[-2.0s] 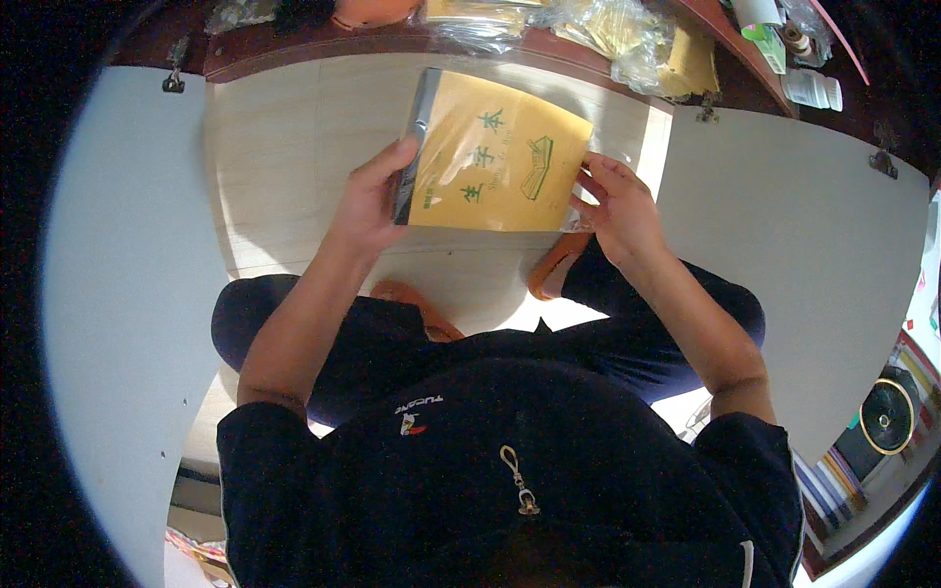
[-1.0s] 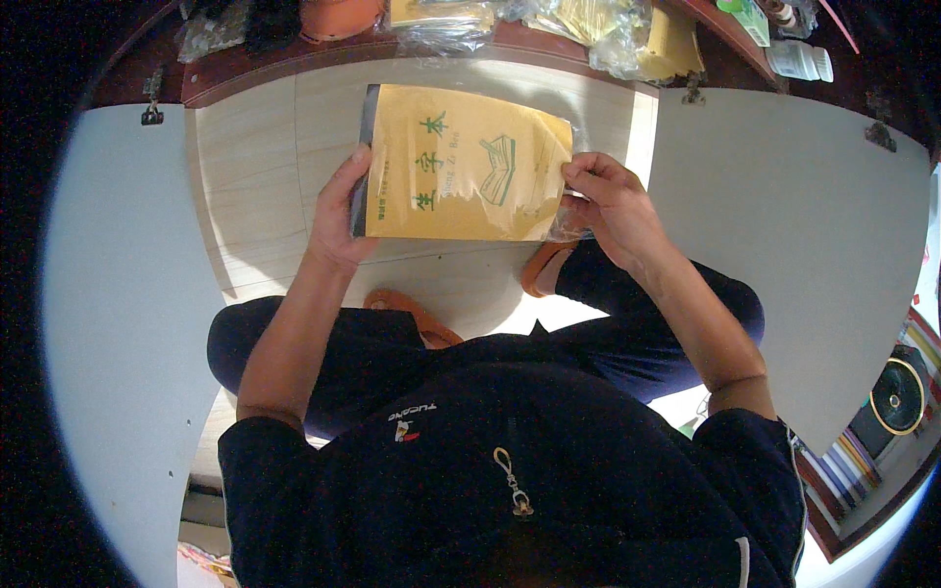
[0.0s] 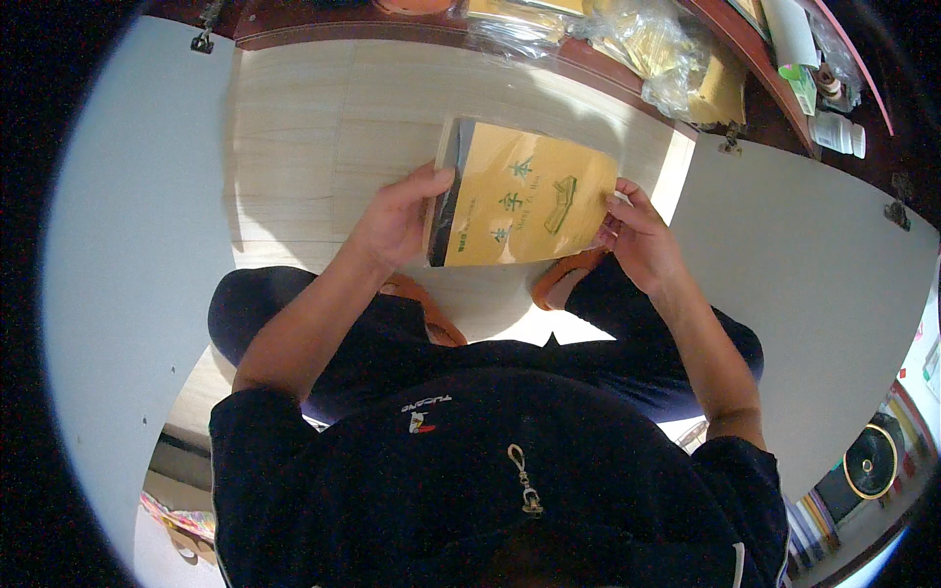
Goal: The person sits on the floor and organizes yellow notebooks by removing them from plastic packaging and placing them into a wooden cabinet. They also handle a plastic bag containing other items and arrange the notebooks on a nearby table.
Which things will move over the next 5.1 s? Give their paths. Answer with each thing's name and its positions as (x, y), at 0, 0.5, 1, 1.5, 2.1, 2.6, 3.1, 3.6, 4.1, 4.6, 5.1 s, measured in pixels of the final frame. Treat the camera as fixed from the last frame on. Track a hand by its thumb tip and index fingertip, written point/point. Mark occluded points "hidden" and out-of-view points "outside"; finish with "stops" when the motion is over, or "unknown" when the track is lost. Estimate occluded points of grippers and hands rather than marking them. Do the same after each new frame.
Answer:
plastic-wrapped pack of yellow notebooks: (522, 196) (499, 188) (487, 184) (495, 179) (498, 202) (503, 224) (501, 225) (510, 214) (504, 202) (496, 221) (503, 227)
left hand: (439, 168)/(480, 166) (410, 155)/(430, 147) (396, 145)/(422, 140) (399, 140)/(434, 132) (422, 146)/(447, 152) (437, 174)/(451, 179) (436, 183)/(458, 181) (444, 175)/(456, 172) (410, 130)/(472, 126) (419, 147)/(473, 141) (425, 151)/(471, 158)
right hand: (617, 194)/(608, 186) (617, 195)/(612, 199) (610, 209)/(603, 201) (628, 200)/(609, 194) (607, 201)/(599, 195) (592, 212)/(596, 210) (590, 209)/(592, 207) (604, 197)/(602, 193) (617, 196)/(603, 186) (605, 212)/(580, 196) (607, 217)/(581, 212)

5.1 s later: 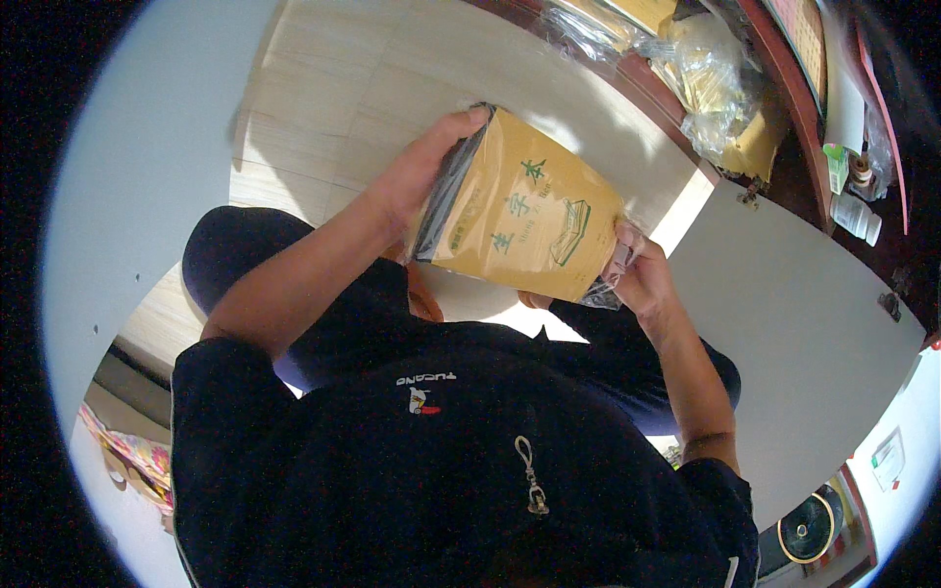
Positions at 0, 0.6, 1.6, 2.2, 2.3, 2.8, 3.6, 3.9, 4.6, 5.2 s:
plastic-wrapped pack of yellow notebooks: (526, 210) (536, 204) (549, 199) (510, 239) (508, 237) (509, 223) (513, 229) (508, 240) (522, 229) (492, 256)
left hand: (480, 110)/(516, 133) (484, 160)/(510, 114) (446, 151)/(484, 113) (452, 138)/(487, 167) (448, 135)/(476, 160) (440, 122)/(450, 146) (452, 112)/(460, 156) (452, 121)/(458, 162) (447, 122)/(455, 141) (456, 141)/(458, 163)
right hand: (627, 229)/(601, 218) (641, 218)/(623, 204) (643, 228)/(632, 212) (598, 248)/(608, 235) (596, 249)/(606, 236) (597, 241)/(610, 226) (610, 242)/(609, 222) (601, 247)/(604, 226) (621, 253)/(633, 232) (614, 286)/(609, 268)

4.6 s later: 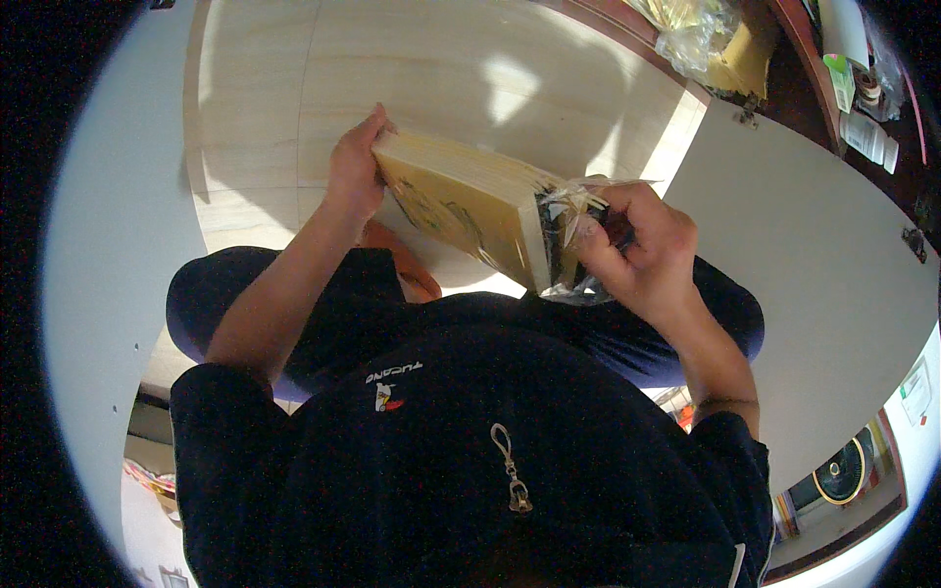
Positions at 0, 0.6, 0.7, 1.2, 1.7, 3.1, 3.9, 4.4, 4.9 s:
plastic-wrapped pack of yellow notebooks: (470, 209) (457, 234) (458, 234) (465, 205) (451, 178) (406, 101) (440, 138) (425, 127) (412, 131)
yellow notebook with green lettering: hidden (552, 259) (556, 260) (612, 226) (611, 223) (534, 32) (594, 128) (665, 117) (683, 83)
left hand: (377, 107)/(391, 124) (392, 123)/(400, 145) (393, 126)/(401, 146) (381, 116)/(396, 127) (358, 80)/(371, 95) (301, 93)/(326, 88) (321, 83)/(338, 94) (312, 77)/(326, 91) (270, 96)/(286, 120)
right hand: (581, 222)/(592, 195) (571, 269)/(564, 246) (567, 262)/(560, 243) (622, 209)/(633, 187) (626, 207)/(646, 185) (601, 201)/(622, 198) (609, 154)/(628, 132) (775, 154)/(768, 149) (761, 104)/(799, 73)

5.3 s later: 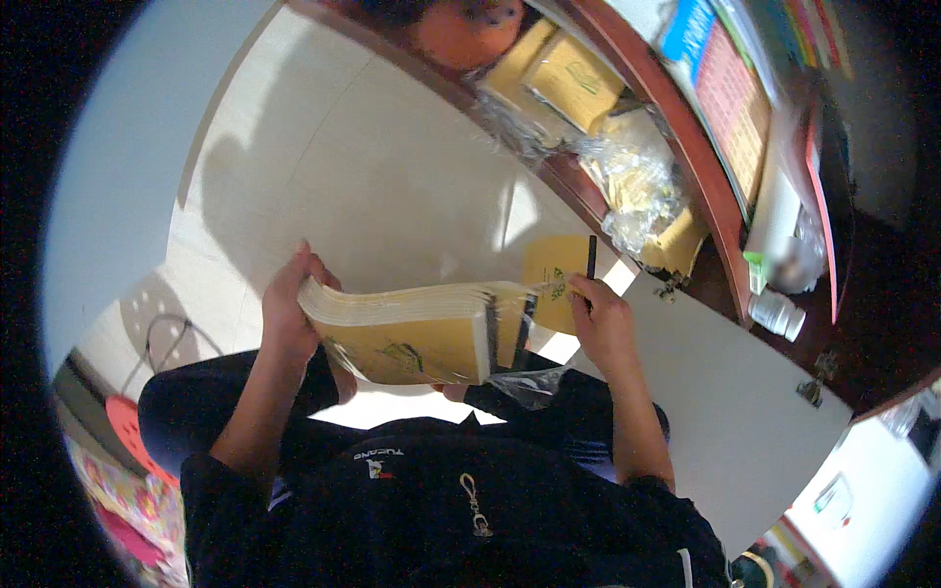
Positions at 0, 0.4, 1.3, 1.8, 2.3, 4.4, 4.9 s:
plastic-wrapped pack of yellow notebooks: (412, 332) (463, 403) outside outside outside outside outside
yellow notebook with green lettering: (559, 279) (500, 288) outside outside hidden hidden hidden
narrower wooden cabinet door with white inside: (720, 412) (720, 412) (720, 412) (677, 445) (640, 390) (692, 239) (692, 239)
left hand: (301, 246)/(311, 281) (303, 338)/(338, 371) outside unknown
right hand: (579, 296)/(576, 278) (588, 318)/(558, 296) outside (747, 532)/(777, 512) (723, 517)/(670, 514) (864, 195)/(817, 98) unknown

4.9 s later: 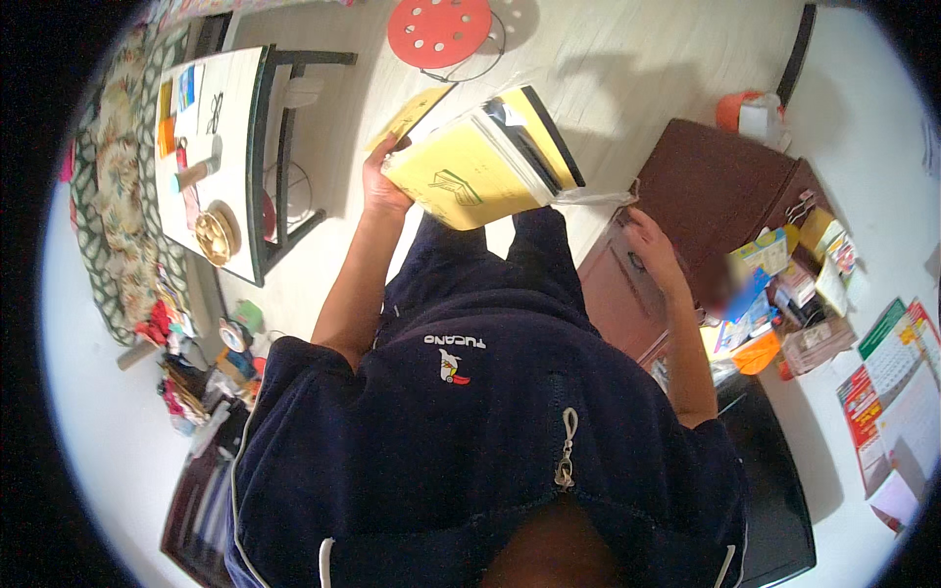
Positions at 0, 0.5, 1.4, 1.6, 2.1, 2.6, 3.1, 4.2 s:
plastic-wrapped pack of yellow notebooks: (468, 169) (373, 186) (249, 74) (263, 12) (201, 73) (229, 86) (228, 102) (228, 102)
yellow notebook with green lettering: (410, 116) (316, 167) (230, 175) (227, 155) (228, 102) (247, 103) (263, 87) (273, 84)
left hand: (395, 134)/(408, 129) (312, 178)/(328, 167) (235, 167)/(245, 156) (232, 154)/(241, 143) (227, 111)/(236, 101) (245, 107)/(253, 100) (256, 96)/(262, 95) (267, 80)/(279, 75)
right hand: (630, 232)/(632, 217) (356, 205)/(358, 156) (246, 53)/(260, 44) outside (201, 57)/(209, 52) (225, 72)/(232, 72) (270, 3)/(283, 3) outside

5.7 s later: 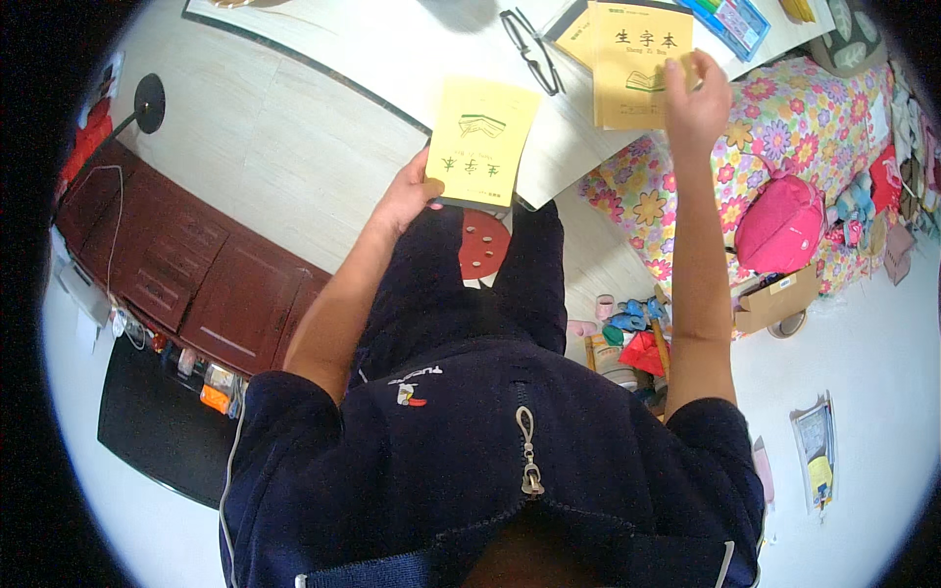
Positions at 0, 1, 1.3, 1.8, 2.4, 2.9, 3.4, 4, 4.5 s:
yellow notebook with green lettering: (481, 144) (486, 105) (483, 104) (481, 95) (473, 92) (504, 92) stops
yellow notebook with black lettering: (641, 65) (643, 64) (643, 64) (637, 63) (626, 58) (626, 62) (622, 73) (616, 69) (610, 68)
left hand: (442, 186)/(447, 149) (431, 146)/(425, 142) (451, 152)/(444, 151) (440, 145)/(437, 141) (436, 146)/(434, 144) (529, 101)/(540, 105) (565, 106)/(569, 113) (569, 112)/(568, 116) (564, 116)/(570, 109)
right hand: (662, 64)/(686, 54) (512, 121)/(524, 127) (571, 121)/(585, 126) (633, 96)/(689, 85) (653, 96)/(682, 83) (662, 112)/(661, 98) (645, 128)/(650, 114) (638, 128)/(643, 115) (636, 127)/(643, 117)

